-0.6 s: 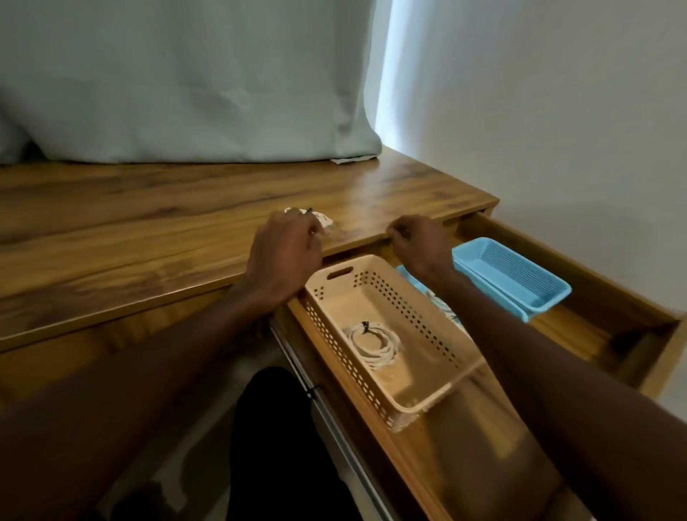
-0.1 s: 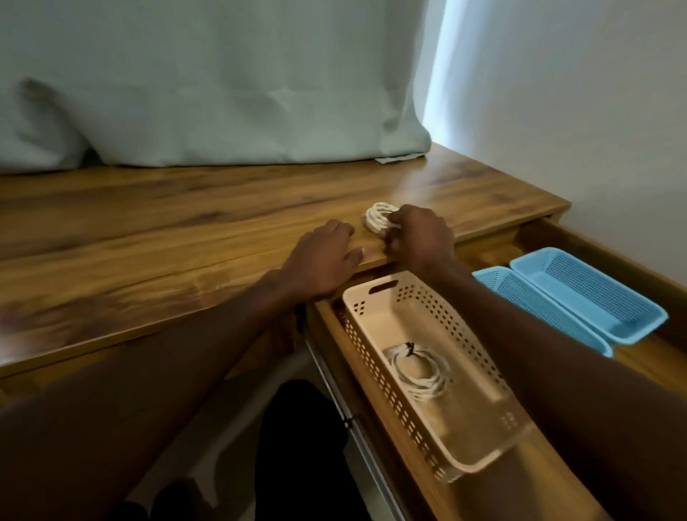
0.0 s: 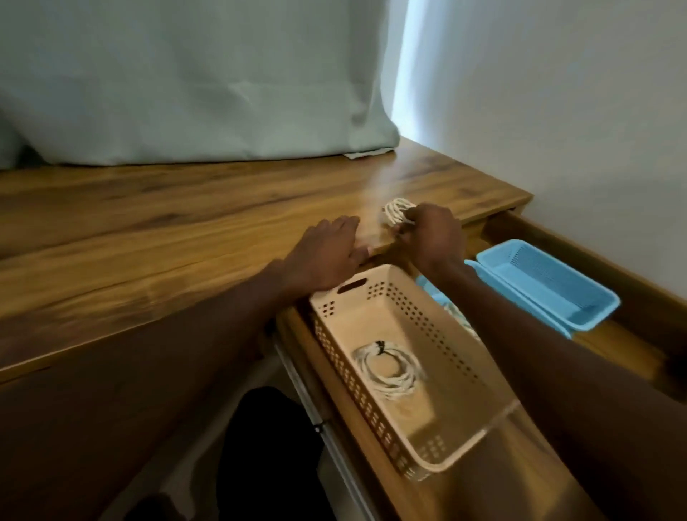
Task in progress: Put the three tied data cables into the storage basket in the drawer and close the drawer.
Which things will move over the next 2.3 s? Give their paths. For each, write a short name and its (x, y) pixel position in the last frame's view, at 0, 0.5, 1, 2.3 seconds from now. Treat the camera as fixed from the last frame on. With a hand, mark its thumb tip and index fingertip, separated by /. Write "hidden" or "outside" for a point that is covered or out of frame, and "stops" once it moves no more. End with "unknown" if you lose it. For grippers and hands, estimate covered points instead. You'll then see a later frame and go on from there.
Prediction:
coiled white data cable: (399, 213) (526, 276) (576, 307) hidden
wooden drawer: (515, 387) (515, 387) (515, 387) (416, 293)
left hand: (372, 248)/(359, 222) (434, 258)/(407, 222) (677, 438)/(583, 317) (408, 285)/(366, 216)
right hand: (401, 231)/(404, 222) (523, 283)/(532, 285) (612, 325)/(599, 333) (400, 236)/(396, 220)

